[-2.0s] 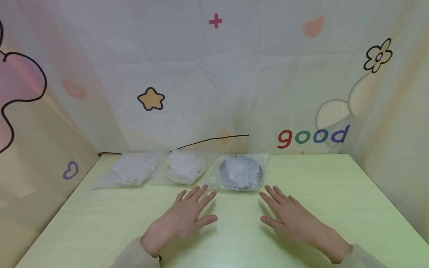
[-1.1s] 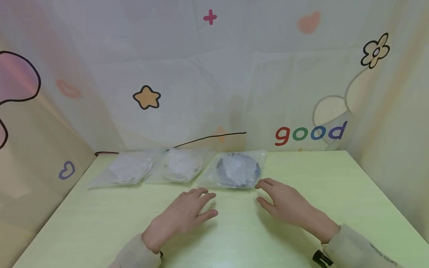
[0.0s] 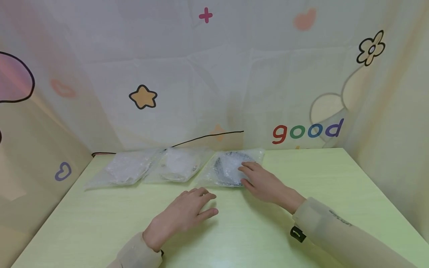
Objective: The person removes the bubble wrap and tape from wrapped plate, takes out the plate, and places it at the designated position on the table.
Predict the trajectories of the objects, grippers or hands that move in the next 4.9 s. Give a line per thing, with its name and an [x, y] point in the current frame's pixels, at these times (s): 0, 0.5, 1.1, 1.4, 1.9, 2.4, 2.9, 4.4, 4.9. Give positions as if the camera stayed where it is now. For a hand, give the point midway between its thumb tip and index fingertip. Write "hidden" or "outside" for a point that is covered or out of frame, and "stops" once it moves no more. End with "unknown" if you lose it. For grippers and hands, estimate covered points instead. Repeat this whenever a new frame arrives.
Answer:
blue and white patterned plate: [235, 168] [235, 168] [235, 172] [235, 173] [234, 177] [234, 182] [233, 187] [231, 191] [231, 191]
clear bubble wrap sheet: [232, 169] [232, 169] [232, 172] [232, 174] [231, 179] [231, 185] [231, 193] [231, 199] [230, 199]
left hand: [218, 200] [219, 200] [220, 197] [221, 195] [222, 192] [221, 190] [220, 189] [225, 196] [225, 196]
right hand: [241, 173] [240, 174] [242, 179] [243, 180] [246, 183] [247, 187] [248, 191] [251, 194] [252, 198]

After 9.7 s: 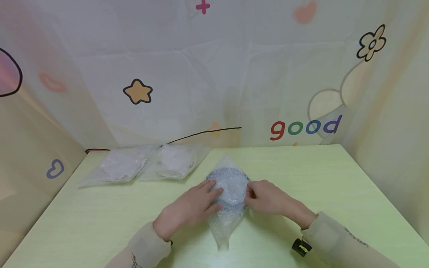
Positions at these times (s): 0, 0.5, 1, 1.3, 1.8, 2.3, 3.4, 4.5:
left hand: [224, 193] [224, 194] [222, 189] [221, 186] [219, 181] [217, 178] [209, 170] [206, 164]
right hand: [249, 196] [247, 187] [247, 184] [246, 183] [244, 184] [242, 187] [239, 195] [239, 195]

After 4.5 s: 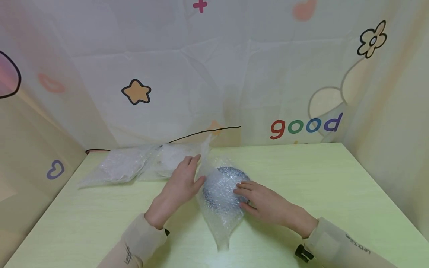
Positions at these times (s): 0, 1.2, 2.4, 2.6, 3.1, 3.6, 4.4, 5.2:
clear bubble wrap sheet: [222, 193] [223, 193] [223, 193] [223, 194] [221, 193] [220, 194] [216, 196] [214, 197]
left hand: [206, 164] [224, 177] [215, 176] [213, 177] [207, 180] [205, 179] [203, 181] [202, 190]

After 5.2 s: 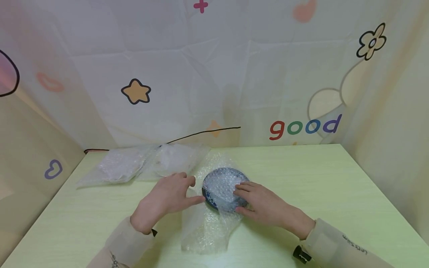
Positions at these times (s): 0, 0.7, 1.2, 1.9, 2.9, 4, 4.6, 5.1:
left hand: [201, 190] [197, 194] [191, 199] [184, 201] [190, 201] [198, 198] stops

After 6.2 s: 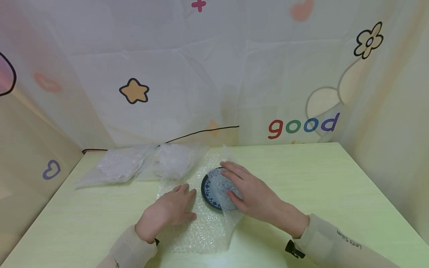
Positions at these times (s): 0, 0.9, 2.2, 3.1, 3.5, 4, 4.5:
right hand: [226, 179] [234, 174] [246, 168] [249, 174] [251, 177] [252, 178] [254, 180]

